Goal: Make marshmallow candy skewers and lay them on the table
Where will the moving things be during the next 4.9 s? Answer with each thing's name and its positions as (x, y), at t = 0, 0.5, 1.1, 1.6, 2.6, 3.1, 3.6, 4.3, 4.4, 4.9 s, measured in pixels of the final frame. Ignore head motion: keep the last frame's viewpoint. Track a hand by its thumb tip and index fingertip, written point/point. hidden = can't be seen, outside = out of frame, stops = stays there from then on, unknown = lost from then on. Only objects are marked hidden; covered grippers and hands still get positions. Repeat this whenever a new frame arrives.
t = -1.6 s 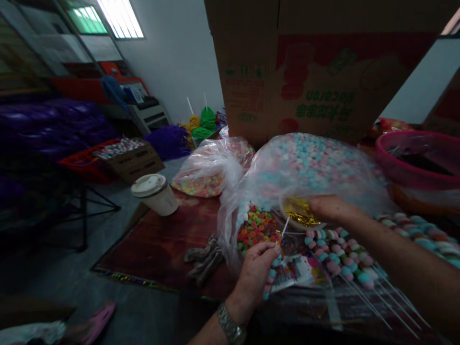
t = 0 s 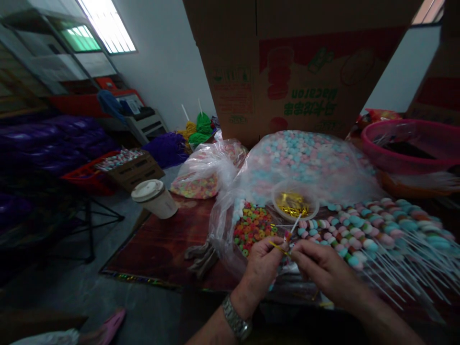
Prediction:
wrapped marshmallow skewer: (279, 264) (282, 274) (281, 277) (292, 247) (290, 234) (256, 251) (271, 271) (304, 288) (308, 286) (313, 286)
gold twist tie: (279, 246) (286, 247) (295, 261) (301, 248) (285, 265) (273, 275) hidden hidden hidden hidden
left hand: (288, 245)/(287, 249) (291, 252)/(289, 265) (294, 250)/(280, 246) (295, 254)/(283, 238) unknown
right hand: (297, 250)/(303, 268) (293, 256)/(292, 262) (291, 262)/(291, 272) (303, 258)/(301, 270) (291, 267)/(290, 279) (282, 279)/(277, 291) (279, 279)/(278, 269) (314, 263)/(300, 263) (315, 261)/(300, 257) (334, 312)/(321, 314)

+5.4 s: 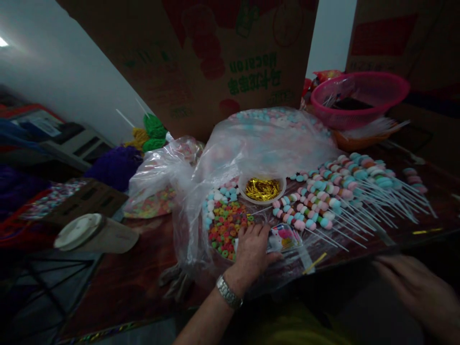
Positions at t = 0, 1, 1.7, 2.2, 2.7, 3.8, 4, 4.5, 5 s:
clear printed candy wrapper: (279, 240) (301, 251) (284, 230) (283, 234) (292, 201) (361, 183) (348, 204) (294, 248) (278, 254)
pastel marshmallow skewer: hidden hidden (377, 176) (381, 171) hidden (381, 173) (353, 189) (305, 221) (286, 232)
left hand: (280, 256)/(271, 229) (294, 251)/(293, 257) (274, 236)/(275, 240) (272, 233)/(276, 227) (289, 186)/(289, 190) (359, 160)/(356, 158) (337, 176)/(334, 176) (287, 213)/(291, 208) (267, 229)/(276, 216)

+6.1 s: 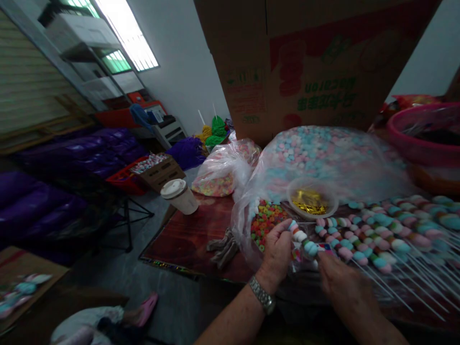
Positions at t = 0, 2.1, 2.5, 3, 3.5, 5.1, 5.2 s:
clear printed candy wrapper: (308, 259) (332, 272) (338, 274) (340, 280) (327, 267) (320, 260) (305, 284)
pastel marshmallow skewer: (303, 240) (337, 271) (337, 270) (337, 277) (330, 267) (313, 270) (298, 294)
left hand: (292, 231)/(290, 219) (338, 291)/(323, 273) (348, 294)/(331, 272) (343, 294)/(349, 251) unknown
right hand: (327, 261)/(318, 261) (388, 280)/(378, 285) (375, 282)/(362, 288) (360, 284)/(354, 292) (380, 284)/(372, 289) (323, 270)/(331, 293) (319, 273)/(330, 292)

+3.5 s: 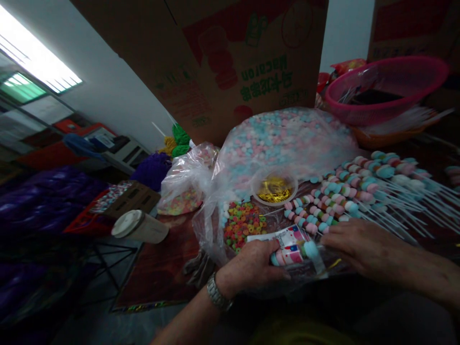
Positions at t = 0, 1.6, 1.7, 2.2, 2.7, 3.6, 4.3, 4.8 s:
clear printed candy wrapper: (291, 255) (284, 251) (273, 280) (266, 290) (273, 265) (248, 251) (246, 250) (252, 252)
pastel marshmallow skewer: (293, 254) (279, 263) (267, 294) (265, 296) (273, 267) (247, 255) (246, 254) (252, 257)
gold twist tie: hidden hidden hidden hidden hidden hidden (265, 193) (276, 225)
right hand: (334, 255)/(329, 262) (286, 260)/(298, 278) (282, 265)/(295, 279) (289, 263)/(269, 255) (269, 235)/(275, 252) (272, 190)/(277, 189) (263, 196)/(264, 203) (273, 228)/(275, 230)

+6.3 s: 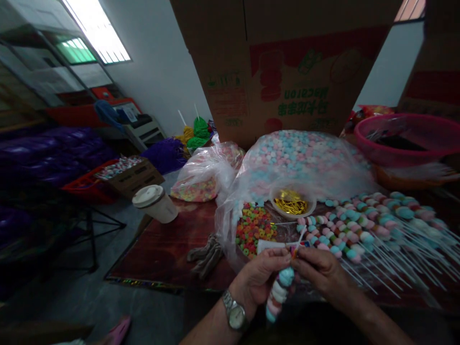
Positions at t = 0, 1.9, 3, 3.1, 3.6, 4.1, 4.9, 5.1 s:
clear printed candy wrapper: hidden (299, 251) (296, 257) (297, 258) (329, 269) (319, 280) (313, 259) (310, 252)
left hand: (293, 262)/(294, 261) (291, 242)/(291, 246) (294, 271)/(297, 240) (295, 273)/(298, 240) (332, 282)/(330, 258) (311, 280)/(310, 281) (301, 259)/(299, 269) (296, 254)/(297, 261)
right hand: (291, 264)/(291, 273) (414, 312)/(410, 305) (302, 250)/(301, 256) (303, 251)/(302, 258) (346, 286)/(339, 291) (326, 282)/(331, 297) (353, 259)/(351, 271) (367, 263)/(362, 267)

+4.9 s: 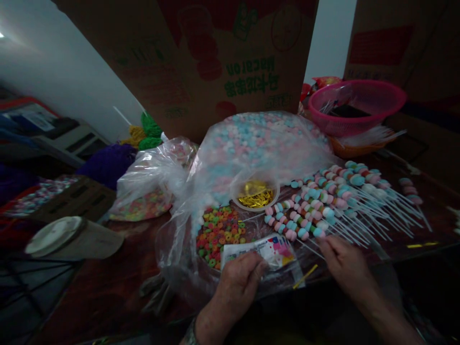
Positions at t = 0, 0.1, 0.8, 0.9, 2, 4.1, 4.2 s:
clear printed candy wrapper: (277, 259) (273, 253) (270, 254) (267, 256) (265, 251) (274, 266) (272, 272)
pastel marshmallow skewer: hidden hidden hidden hidden (319, 230) (284, 264) (282, 270)
left hand: (264, 265)/(265, 274) (257, 261)/(261, 266) (252, 258)/(259, 255) (249, 258)/(257, 255) (246, 248)/(253, 248) (280, 308)/(265, 279) (283, 324)/(271, 289)
right hand: (316, 243)/(316, 254) (331, 239)/(327, 243) (340, 259)/(326, 252) (341, 260)/(325, 254) (346, 240)/(332, 236) (317, 258)/(312, 267) (317, 258)/(308, 264)

